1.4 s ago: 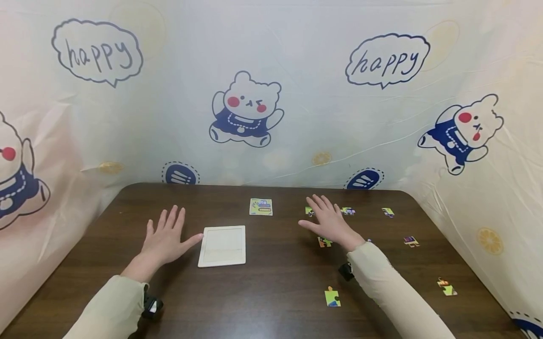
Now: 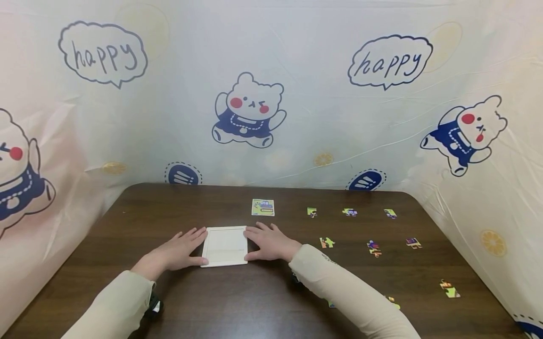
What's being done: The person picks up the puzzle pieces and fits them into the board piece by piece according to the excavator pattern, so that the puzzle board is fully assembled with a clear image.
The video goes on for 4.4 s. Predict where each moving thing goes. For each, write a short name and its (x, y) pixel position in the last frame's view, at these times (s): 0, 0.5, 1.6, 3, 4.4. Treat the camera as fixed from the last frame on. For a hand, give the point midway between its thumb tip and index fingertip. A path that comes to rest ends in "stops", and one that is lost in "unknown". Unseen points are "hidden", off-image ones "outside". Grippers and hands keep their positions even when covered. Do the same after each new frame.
white square puzzle board: (225, 246) (232, 247) (270, 250) stops
left hand: (200, 247) (207, 249) (245, 253) unknown
right hand: (235, 246) (242, 248) (279, 252) (303, 210) (306, 213)

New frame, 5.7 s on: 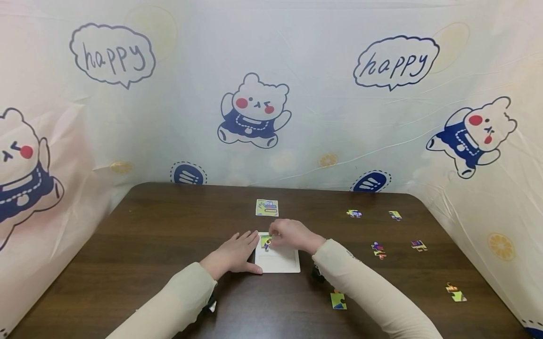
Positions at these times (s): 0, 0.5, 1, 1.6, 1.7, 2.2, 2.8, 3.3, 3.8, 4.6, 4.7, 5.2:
green and blue puzzle piece with excavator cab: (355, 214) (355, 214) (355, 214) (355, 214) (355, 214) (355, 214) (355, 214) (355, 214) (354, 215) (343, 210) (338, 210) (305, 219)
right hand: (263, 240) (262, 242) (262, 241) (260, 243) (260, 243) (272, 229) (315, 207) (345, 211) (349, 217) (340, 212) (335, 212) (302, 221)

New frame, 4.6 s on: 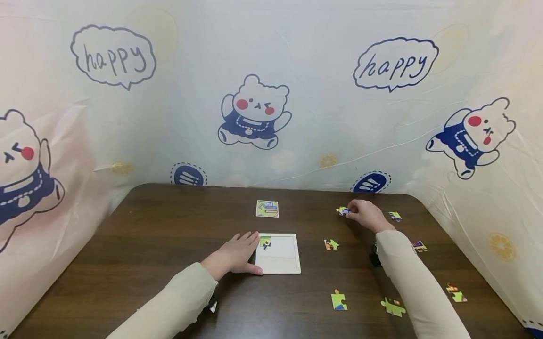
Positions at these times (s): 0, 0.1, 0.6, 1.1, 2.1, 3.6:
green and blue puzzle piece with excavator cab: (344, 211) (338, 211) (305, 219) (280, 238) (277, 241) (276, 242)
right hand: (340, 213) (335, 213) (302, 222) (277, 240) (269, 244) (305, 222)

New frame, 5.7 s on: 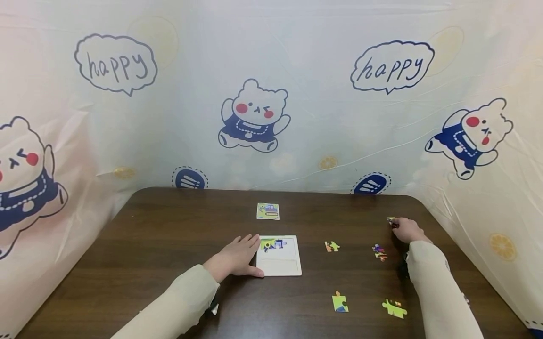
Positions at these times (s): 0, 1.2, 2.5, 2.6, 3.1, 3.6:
green corner puzzle piece with blue edge: (393, 221) (385, 225) (319, 220) (312, 224) (291, 241) (290, 243)
right hand: (387, 227) (381, 229) (313, 222) (307, 225) (284, 242) (280, 245)

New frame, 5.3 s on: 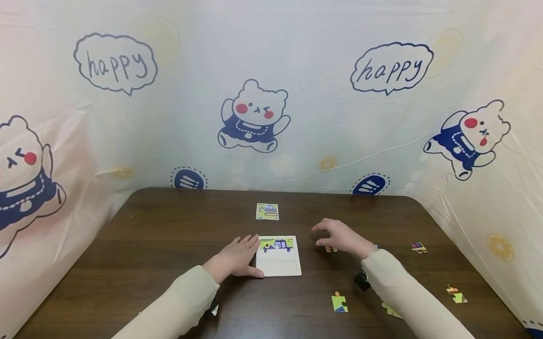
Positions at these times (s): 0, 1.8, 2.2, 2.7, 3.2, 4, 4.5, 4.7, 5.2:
green and orange puzzle piece: (331, 249) (327, 247) (309, 245) (280, 250) (267, 255) stops
right hand: (306, 238) (323, 249) (305, 247) (275, 252) (264, 257) (262, 258) stops

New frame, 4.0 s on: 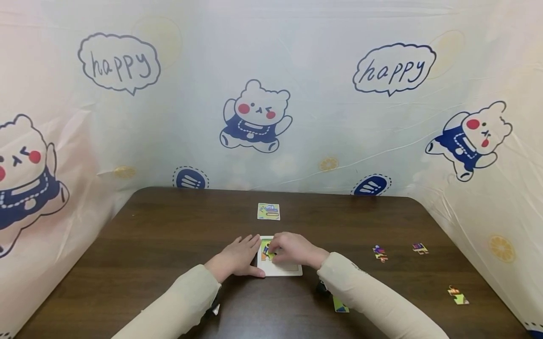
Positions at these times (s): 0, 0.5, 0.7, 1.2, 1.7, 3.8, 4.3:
purple and orange puzzle piece: (380, 253) (380, 253) (380, 253) (380, 253) (380, 253) (381, 253) (364, 243)
right hand: (263, 258) (262, 260) (263, 259) (261, 259) (275, 244) (377, 257) (360, 246)

